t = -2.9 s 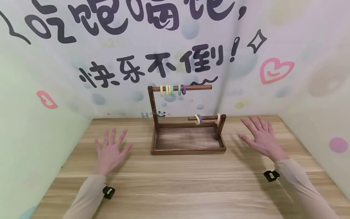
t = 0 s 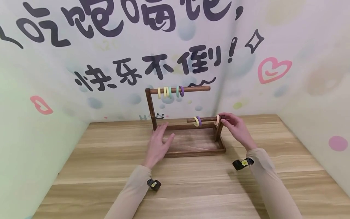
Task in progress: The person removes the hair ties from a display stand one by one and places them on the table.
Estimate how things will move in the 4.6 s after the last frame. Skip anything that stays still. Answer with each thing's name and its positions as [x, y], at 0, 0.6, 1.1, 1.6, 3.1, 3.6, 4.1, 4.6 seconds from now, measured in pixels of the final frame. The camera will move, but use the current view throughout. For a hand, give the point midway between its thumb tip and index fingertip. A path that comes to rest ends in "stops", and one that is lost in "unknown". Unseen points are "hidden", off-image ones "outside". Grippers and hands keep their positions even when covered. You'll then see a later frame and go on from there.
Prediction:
yellow hair tie: [196, 122] [196, 122] [196, 122] [196, 122] [192, 120] [188, 121] [184, 122] [177, 127]
left hand: [171, 128] [179, 125] [189, 120] [194, 118] [193, 121] [189, 121] [184, 122] [178, 126]

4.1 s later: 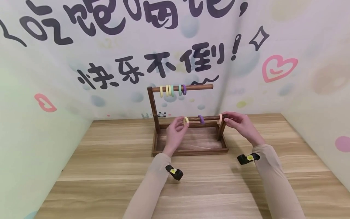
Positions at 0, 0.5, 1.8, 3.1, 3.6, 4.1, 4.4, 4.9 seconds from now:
yellow hair tie: [186, 121] [179, 126] [157, 139] [155, 158] [158, 162] [159, 164] stops
left hand: [187, 121] [180, 125] [158, 139] [158, 159] [160, 163] stops

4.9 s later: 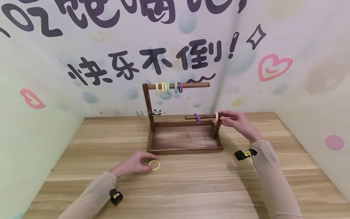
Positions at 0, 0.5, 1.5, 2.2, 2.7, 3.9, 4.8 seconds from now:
left hand: [156, 163] [159, 161] [176, 150] [186, 136] [186, 122] [198, 117] [191, 117]

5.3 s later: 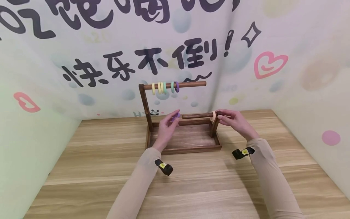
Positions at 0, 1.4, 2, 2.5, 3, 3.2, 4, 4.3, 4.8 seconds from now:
purple hair tie: [177, 116] [174, 143] [178, 157] [177, 165] [173, 164] [172, 164] [169, 163] stops
left hand: [178, 115] [175, 142] [180, 155] [180, 164] [176, 165] [175, 164] [172, 164] [173, 163] [178, 158]

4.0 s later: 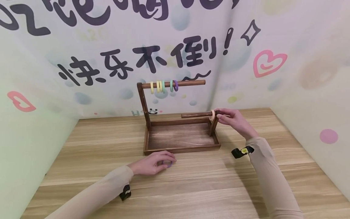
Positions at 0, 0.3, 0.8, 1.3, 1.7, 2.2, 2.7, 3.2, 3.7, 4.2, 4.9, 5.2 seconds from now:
left hand: [171, 164] [172, 163] [177, 157] [186, 153] [191, 141] [196, 121] [202, 111] [206, 109] [211, 114] stops

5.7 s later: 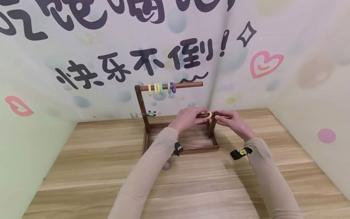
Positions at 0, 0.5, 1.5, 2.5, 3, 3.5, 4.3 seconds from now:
pale peach hair tie: [209, 115] [202, 115] [191, 116] [174, 120] [171, 128] [173, 137] [175, 151]
left hand: [208, 116] [201, 116] [191, 118] [175, 121] [172, 128] [174, 138] [176, 150]

